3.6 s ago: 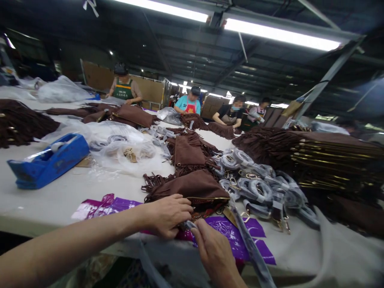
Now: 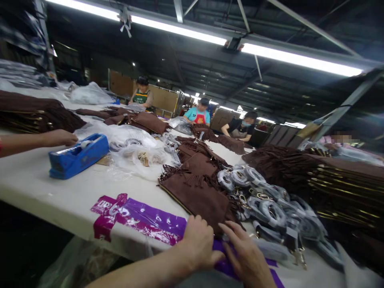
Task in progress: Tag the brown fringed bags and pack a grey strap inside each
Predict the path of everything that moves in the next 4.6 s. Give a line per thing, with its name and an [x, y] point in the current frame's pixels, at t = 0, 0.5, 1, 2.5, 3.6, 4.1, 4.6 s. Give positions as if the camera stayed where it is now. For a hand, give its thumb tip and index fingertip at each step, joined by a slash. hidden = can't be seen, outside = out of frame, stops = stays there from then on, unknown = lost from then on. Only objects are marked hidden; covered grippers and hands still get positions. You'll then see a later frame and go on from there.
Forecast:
brown fringed bag: [201, 200] [205, 203] [197, 159] stops
brown fringed bag: [150, 122] [150, 122] [150, 122] [150, 122] [150, 124] [143, 108] [137, 116]
left hand: [222, 253]/[208, 234] [176, 207]/[175, 204] [139, 165]/[144, 166] [138, 167]/[143, 161] [148, 123]/[148, 125] [147, 103]/[146, 104] [157, 137]/[157, 137]

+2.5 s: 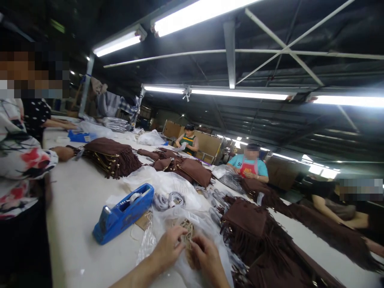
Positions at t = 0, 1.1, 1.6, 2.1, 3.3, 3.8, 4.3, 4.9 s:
brown fringed bag: [285, 272] [285, 272] [285, 272] [285, 272] outside outside outside outside
brown fringed bag: [195, 170] [195, 170] [192, 154] [184, 161] stops
brown paper hang tag with string: [190, 246] hidden hidden [197, 239] outside hidden hidden hidden
left hand: [181, 247]/[188, 237] [194, 170]/[194, 172] [197, 151]/[196, 151] [212, 204]/[210, 201] outside outside unknown

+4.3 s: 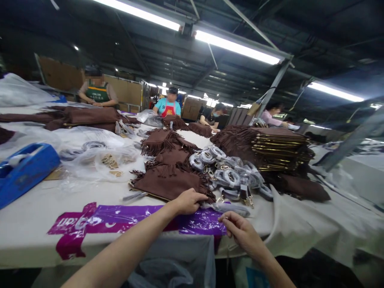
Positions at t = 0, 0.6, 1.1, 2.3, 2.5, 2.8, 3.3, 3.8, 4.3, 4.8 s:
brown fringed bag: [171, 184] [174, 196] [175, 207] [175, 209] [174, 209] [174, 209] [174, 208] [174, 210] [175, 214] [175, 214]
left hand: [198, 206]/[209, 203] [187, 220]/[191, 227] [184, 244]/[187, 255] [184, 260]/[184, 274] [186, 256]/[188, 264] [185, 261]/[188, 263] [192, 254]/[190, 259] [191, 266]/[193, 251] [189, 270]/[193, 246] [185, 265]/[192, 272]
right hand: [221, 218]/[221, 223] [204, 232]/[203, 240] [187, 280]/[175, 276] [191, 257]/[188, 266] [194, 255]/[191, 263] [193, 258]/[189, 262] [190, 258]/[187, 264] [188, 258]/[187, 262] [189, 262]/[189, 268] [190, 264]/[193, 266]

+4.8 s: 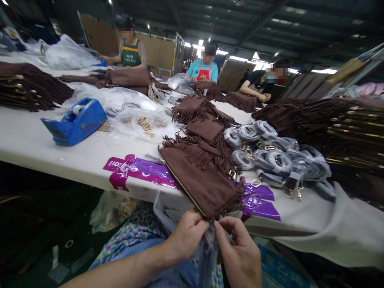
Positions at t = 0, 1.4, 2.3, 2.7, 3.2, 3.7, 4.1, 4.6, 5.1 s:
brown paper hang tag with string: hidden hidden hidden hidden hidden [209, 250] [206, 253] [217, 244] [209, 221]
left hand: [210, 225]/[216, 231] [210, 229]/[217, 227] [202, 220]/[207, 227] [198, 215]/[198, 229] [202, 211]/[200, 224] [203, 224]/[207, 232] [203, 222]/[202, 229] [200, 213]/[195, 215] [201, 212]/[209, 212]
right hand: [215, 225]/[217, 227] [213, 227]/[213, 223] [211, 228]/[211, 222] [217, 231]/[214, 227] [204, 225]/[201, 225] [210, 222]/[208, 230] [215, 222]/[213, 220] [225, 240]/[228, 228] [216, 231]/[207, 219]

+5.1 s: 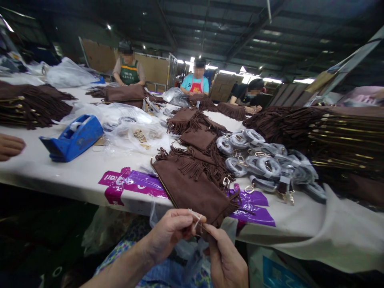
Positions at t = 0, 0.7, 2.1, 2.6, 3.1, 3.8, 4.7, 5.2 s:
brown fringed bag: [193, 187] [193, 186] [197, 185] [186, 168] [170, 156] [170, 156] [170, 156] [200, 174]
brown paper hang tag with string: [203, 230] [202, 214] hidden hidden hidden hidden hidden hidden
small white label: hidden hidden hidden hidden [79, 146] [94, 151] hidden hidden
left hand: [194, 221]/[203, 221] [198, 226]/[202, 224] [180, 194]/[186, 184] [174, 182]/[177, 177] [80, 145]/[87, 144] [86, 162]/[92, 148] [157, 190]/[159, 196] [190, 197]/[196, 189]
right hand: [210, 241]/[202, 229] [203, 228]/[202, 237] unknown

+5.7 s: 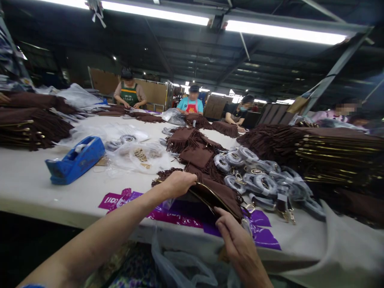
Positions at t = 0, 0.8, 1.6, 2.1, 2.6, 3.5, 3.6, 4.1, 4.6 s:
brown fringed bag: [207, 196] [198, 191] [199, 192] [198, 192] [197, 189] [195, 192] [196, 193] [202, 194] [193, 192]
coiled grey strap with gold clasps: hidden hidden hidden [234, 183] [234, 183] [238, 180] [238, 181] [213, 178] [221, 187]
left hand: [193, 184]/[192, 187] [209, 210]/[214, 212] [215, 210]/[219, 207] [206, 203]/[217, 204] unknown
right hand: [219, 224]/[215, 229] [222, 210]/[225, 219] [226, 221]/[235, 227] [223, 217]/[223, 226] [222, 211]/[218, 214] [223, 212]/[218, 215] [223, 212]/[218, 215] [223, 208]/[220, 214] [232, 206]/[229, 210]

